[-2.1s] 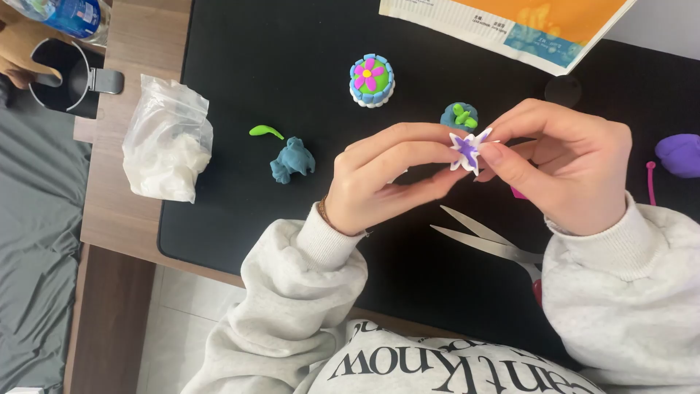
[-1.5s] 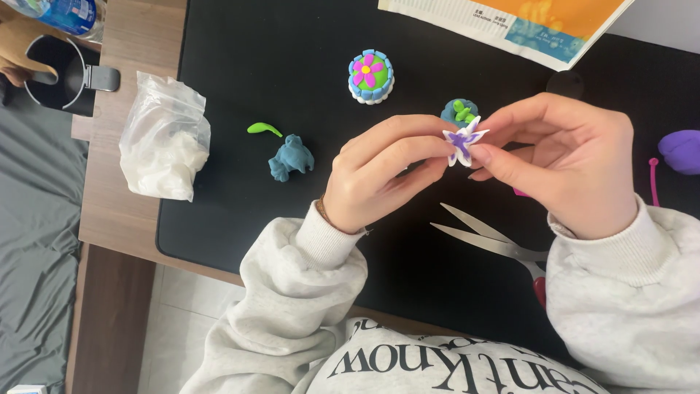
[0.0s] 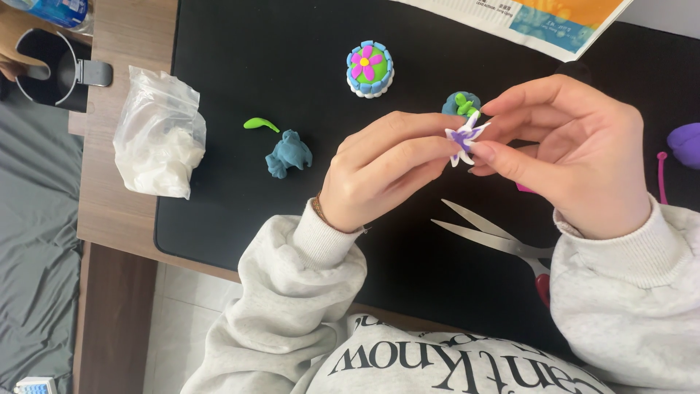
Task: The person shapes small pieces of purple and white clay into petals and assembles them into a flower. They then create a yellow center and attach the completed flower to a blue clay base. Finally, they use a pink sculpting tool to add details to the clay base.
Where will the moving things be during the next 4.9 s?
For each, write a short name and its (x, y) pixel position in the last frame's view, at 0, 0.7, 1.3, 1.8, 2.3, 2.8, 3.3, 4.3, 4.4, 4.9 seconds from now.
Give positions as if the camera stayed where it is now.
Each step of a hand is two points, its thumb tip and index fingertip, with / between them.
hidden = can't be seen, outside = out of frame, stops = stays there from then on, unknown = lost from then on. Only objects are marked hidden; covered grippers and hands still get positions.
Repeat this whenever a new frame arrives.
white and purple clay flower: (464, 139) (461, 140) (464, 141) (465, 143) (465, 144) (470, 141) (469, 146) (467, 154) (467, 154) (472, 159)
left hand: (449, 148)/(458, 145) (454, 150)/(444, 118) (456, 157)/(446, 121) (456, 157)/(448, 124) (454, 159)/(450, 126) (463, 161)/(457, 118) (462, 160)/(457, 129) (461, 165)/(453, 114) (459, 163)/(449, 119) (456, 166)/(461, 142)
right hand: (472, 154)/(486, 113) (473, 140)/(472, 136) (475, 137)/(476, 130) (487, 127)/(482, 123) (478, 139)/(476, 132) (475, 146)/(485, 126) (472, 146)/(482, 134) (477, 143)/(480, 143) (479, 143)/(480, 141) (488, 141)/(483, 131)

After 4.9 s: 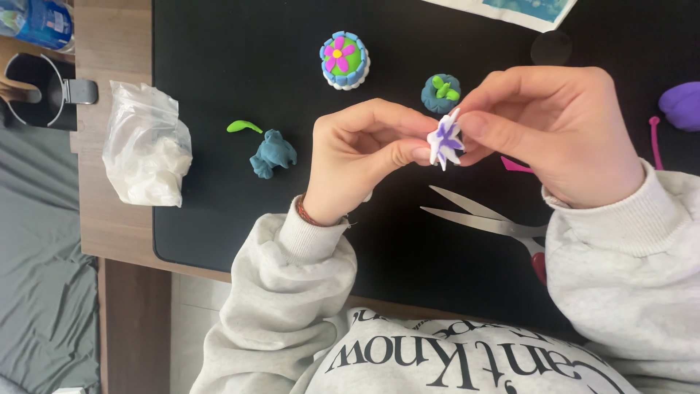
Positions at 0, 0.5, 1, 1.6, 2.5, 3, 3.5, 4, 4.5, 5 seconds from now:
white and purple clay flower: (445, 142) (443, 131) (468, 62) (440, 78) (428, 80) (425, 79) (430, 88) (429, 91) stops
left hand: (427, 151)/(431, 127) (425, 142)/(429, 122) (392, 99)/(395, 94) (410, 113)/(407, 100) (428, 110)/(418, 95) (433, 100)/(420, 67) (433, 98)/(419, 66) (430, 98)/(417, 74) (428, 98)/(421, 78) (434, 110)/(424, 77)
right hand: (460, 123)/(456, 113) (472, 104)/(454, 105) (473, 59)/(478, 65) (451, 69)/(457, 80) (452, 66)/(455, 74) (453, 65)/(453, 76) (441, 73)/(454, 82) (438, 78)/(453, 82) (435, 84)/(454, 84) (455, 50)/(460, 79)

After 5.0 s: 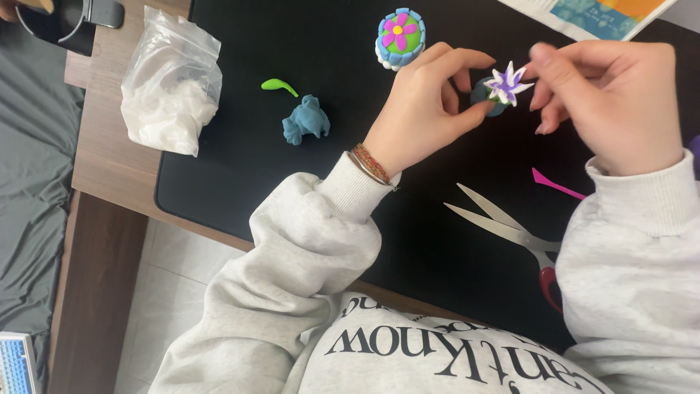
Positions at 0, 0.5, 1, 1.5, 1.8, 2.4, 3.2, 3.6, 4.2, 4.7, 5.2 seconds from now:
white and purple clay flower: (507, 84) (518, 74) (518, 74) (522, 70) (521, 66) (531, 59) (523, 72) (557, 48) (661, 35) (651, 36) outside
left hand: (492, 105)/(492, 69) (481, 122)/(495, 79) (505, 108)/(471, 75) (504, 95)/(494, 70) (498, 83)/(494, 74) (497, 86)/(497, 82) (493, 87)/(497, 79) (498, 83)/(496, 82) (506, 81)/(507, 75) (500, 80)/(498, 79) (526, 77)/(543, 67)
right hand: (532, 48)/(526, 79) (570, 35)/(533, 69) (583, 38)/(557, 66) (518, 84)/(522, 62) (518, 65)/(518, 67) (525, 58)/(534, 54) (501, 75)/(514, 62) (549, 48)/(558, 50) outside/(653, 11) (630, 17)/(647, 16) (650, 47)/(655, 47)

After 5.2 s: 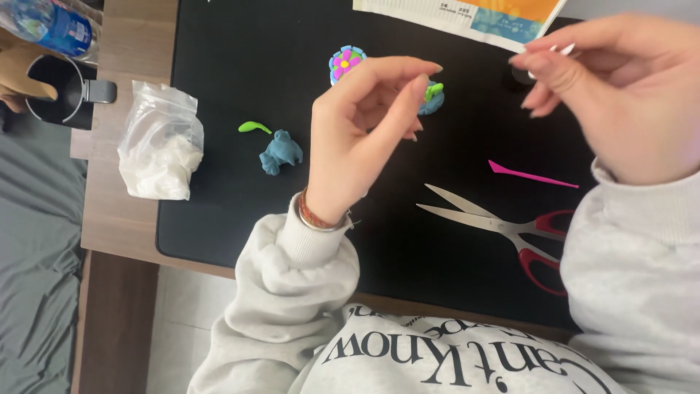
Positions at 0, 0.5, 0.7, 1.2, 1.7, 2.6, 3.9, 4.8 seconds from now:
white and purple clay flower: (552, 57) (499, 133) (479, 147) (465, 147) (459, 151) (452, 138) (499, 132) (483, 135)
left hand: (419, 86)/(433, 76) (489, 167)/(490, 116) (486, 167)/(488, 128) (461, 139)/(466, 146) (485, 157)/(481, 169) (468, 140)/(474, 144) (494, 116)/(478, 160) (485, 131)/(482, 131)
right hand: (525, 46)/(532, 45) (482, 137)/(490, 124) (480, 135)/(477, 137) (458, 171)/(462, 126) (463, 146)/(456, 134) (477, 130)/(474, 142) (506, 120)/(506, 124) (465, 148)/(482, 114)

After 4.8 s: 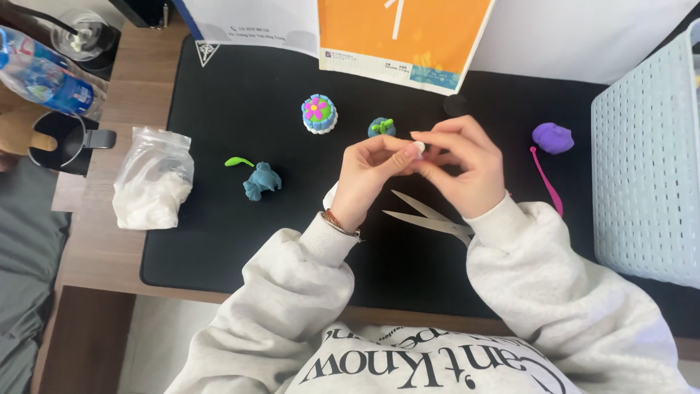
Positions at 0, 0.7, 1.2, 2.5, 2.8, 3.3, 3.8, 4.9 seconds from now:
left hand: (419, 144)/(419, 147) (407, 130)/(409, 136) (437, 163)/(425, 144) (421, 157)/(420, 137) (404, 146)/(412, 138) (411, 147)/(414, 132) (429, 165)/(427, 146) (415, 149)/(424, 156)
right hand: (407, 159)/(414, 131) (412, 154)/(412, 159) (416, 146)/(418, 144) (416, 145)/(418, 151) (422, 148)/(421, 153) (414, 146)/(422, 125) (426, 138)/(425, 149) (424, 138)/(426, 146)

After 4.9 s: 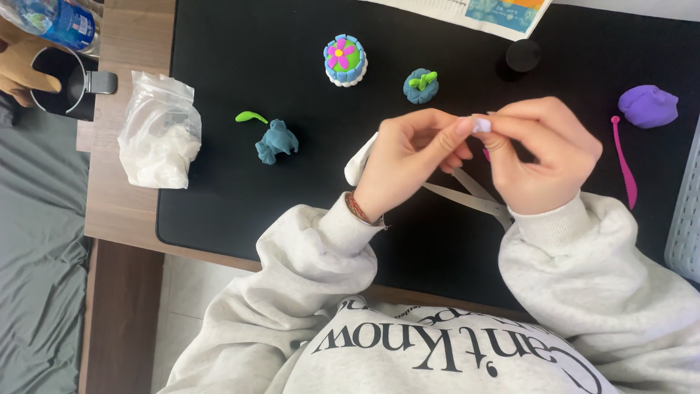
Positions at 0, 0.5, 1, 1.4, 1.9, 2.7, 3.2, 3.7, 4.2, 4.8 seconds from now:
white and purple clay flower: (481, 126) (450, 120) (468, 138) (465, 121) (461, 135) (470, 127) (412, 85) (434, 105) (460, 121) (458, 130)
red-handled scissors: (494, 208) (494, 208) (494, 208) (494, 208) (494, 208) (494, 208) (492, 208) (561, 217) (573, 211) (602, 198)
left hand: (467, 127)/(476, 135) (462, 123)/(477, 127) (459, 133)/(469, 140) (465, 133)/(469, 141) (467, 139)/(454, 160) (458, 128)/(482, 122) (401, 80)/(421, 92) (431, 105)/(443, 77) (467, 142)/(470, 92) (458, 132)/(460, 100)
right hand: (479, 111)/(480, 120) (448, 127)/(466, 124) (455, 128)/(462, 124) (472, 118)/(462, 106) (447, 153)/(454, 131) (477, 114)/(466, 89) (469, 209)/(490, 194) (558, 229)/(576, 221) (510, 145)/(516, 128) (460, 135)/(468, 116)

